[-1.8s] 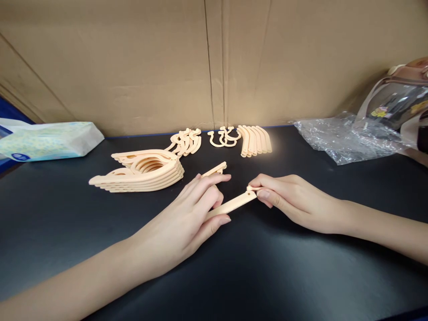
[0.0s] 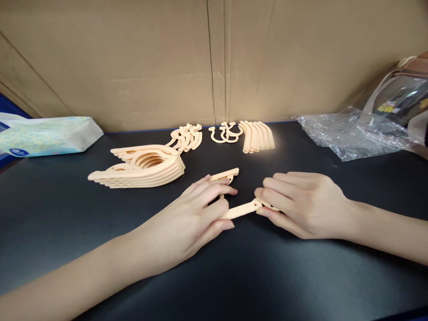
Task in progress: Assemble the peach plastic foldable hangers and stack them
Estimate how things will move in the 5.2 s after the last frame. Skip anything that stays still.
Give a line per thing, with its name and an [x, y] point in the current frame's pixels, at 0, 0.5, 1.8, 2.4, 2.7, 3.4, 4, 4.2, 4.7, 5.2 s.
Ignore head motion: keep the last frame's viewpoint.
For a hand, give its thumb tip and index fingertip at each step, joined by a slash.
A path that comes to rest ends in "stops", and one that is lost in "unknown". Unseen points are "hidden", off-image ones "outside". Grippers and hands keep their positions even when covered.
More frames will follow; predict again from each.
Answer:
peach foldable hanger: [222, 198] [223, 199] [224, 198] [218, 203] [218, 204] [217, 209] [219, 205] [220, 205] [221, 200] [221, 201]
small peach hanger end clip: [266, 204] [267, 204] [271, 207] [268, 214] [264, 207] [248, 211] [246, 220] [244, 216] [237, 205] [237, 205]
left hand: [230, 222]/[226, 225] [230, 221]/[226, 224] [230, 222]/[223, 226] [214, 205]/[226, 193] [215, 198]/[224, 187] [215, 197]/[219, 187] [219, 198]/[222, 190] [219, 200]/[223, 192] [224, 208]/[229, 186] [224, 210]/[232, 188]
right hand: [258, 207]/[266, 205] [258, 207]/[264, 204] [261, 206]/[266, 208] [270, 214]/[265, 221] [267, 212]/[259, 218] [260, 255]/[243, 213] [265, 232]/[241, 235] [267, 225]/[240, 232] [257, 210]/[240, 206] [258, 208]/[239, 206]

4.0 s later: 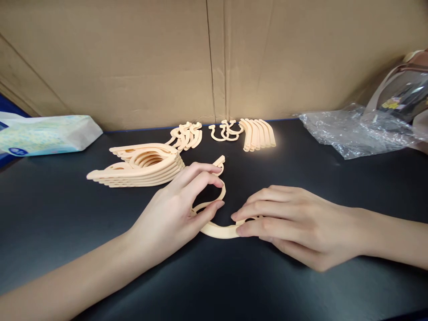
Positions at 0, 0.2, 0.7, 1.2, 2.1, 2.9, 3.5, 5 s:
peach foldable hanger: [219, 205] [219, 205] [221, 200] [221, 200] [221, 202] [243, 204] [239, 204] [224, 174]
small peach hanger end clip: [246, 220] [245, 217] [237, 205] [238, 205] [237, 201] [227, 203] [227, 212] [209, 186]
left hand: [219, 198]/[222, 190] [218, 200]/[223, 192] [223, 208]/[229, 185] [224, 210]/[232, 188] [210, 185]/[230, 186] [222, 213]/[232, 184] [231, 228]/[234, 183] [209, 191]/[214, 149]
right hand: [266, 233]/[242, 236] [268, 225]/[240, 233] [258, 210]/[240, 206] [259, 208]/[239, 206] [259, 196]/[244, 195] [253, 218]/[237, 188] [257, 198]/[248, 176] [275, 152]/[257, 176]

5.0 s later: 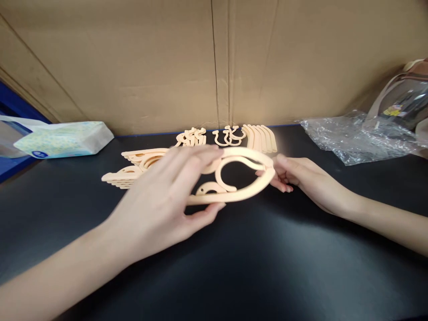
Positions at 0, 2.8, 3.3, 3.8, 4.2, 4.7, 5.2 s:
peach foldable hanger: [229, 177] [148, 162] stops
left hand: [215, 192]/[220, 155] [139, 172]/[139, 143] [139, 176]/[143, 144] [140, 179]/[143, 138] [148, 175]/[149, 141] [143, 173]/[147, 140] [143, 176]/[146, 141]

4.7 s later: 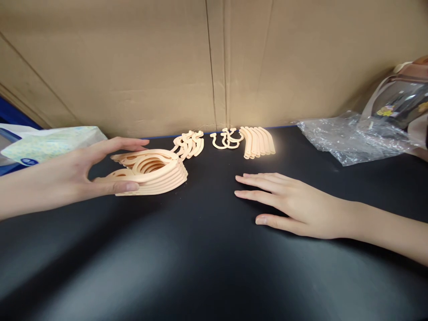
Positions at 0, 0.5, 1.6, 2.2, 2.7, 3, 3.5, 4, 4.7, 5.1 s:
pair of long curved peach hanger arms: [267, 140] [267, 140] [267, 140] [267, 140] [267, 140] [267, 140] [275, 135] [282, 136] [243, 187] [240, 205]
left hand: [138, 180]/[142, 145] [138, 183]/[142, 146] [234, 216]/[232, 183] stops

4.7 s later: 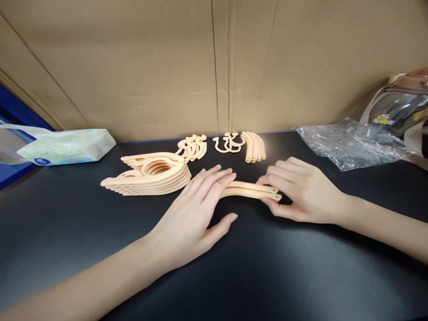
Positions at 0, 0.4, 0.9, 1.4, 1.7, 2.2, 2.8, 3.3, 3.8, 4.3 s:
pair of long curved peach hanger arms: [245, 189] [242, 206] [242, 210] stops
peach hanger hook: [237, 142] [237, 142] [237, 142] [237, 142] [237, 142] [237, 142] [234, 143] [228, 141] [259, 184] [259, 184]
left hand: [233, 212]/[238, 179] [231, 211]/[233, 203] [229, 215]/[233, 208] [233, 221]/[237, 194] [238, 225]/[232, 186] [237, 225]/[231, 187] [236, 227]/[230, 188] [236, 228]/[230, 189] [236, 226]/[231, 188] [242, 233]/[234, 188]
right hand: [264, 196]/[261, 189] [264, 210]/[259, 204] [266, 215]/[263, 212] [262, 220]/[261, 205] [261, 202]/[257, 195] [249, 136]/[253, 141] [231, 142]/[234, 144] [229, 142]/[235, 148] [259, 186]/[270, 193] [254, 185]/[267, 193]

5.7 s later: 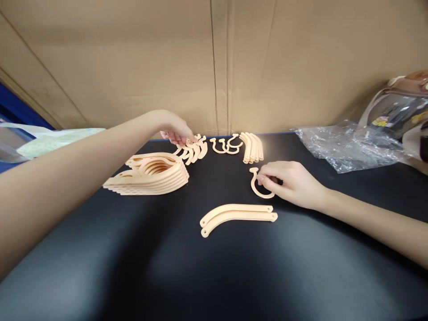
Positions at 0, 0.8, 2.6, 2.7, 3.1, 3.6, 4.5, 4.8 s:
pair of small peach hanger end clips: [201, 151] [201, 151] [201, 151] [204, 155] [216, 181] [227, 178] [223, 179] [222, 178]
left hand: [198, 131]/[196, 124] [193, 147]/[189, 141] [210, 142]/[200, 144] [215, 144]/[205, 145] [234, 177]/[229, 175] [230, 186]/[227, 177] [208, 194]/[220, 185] [211, 194]/[220, 181]
right hand: [260, 177]/[271, 189] [259, 178]/[274, 189] [258, 179]/[267, 190] [258, 179]/[268, 191] [258, 179]/[267, 190] [256, 185]/[248, 183] [249, 197]/[235, 181] [248, 197]/[234, 180]

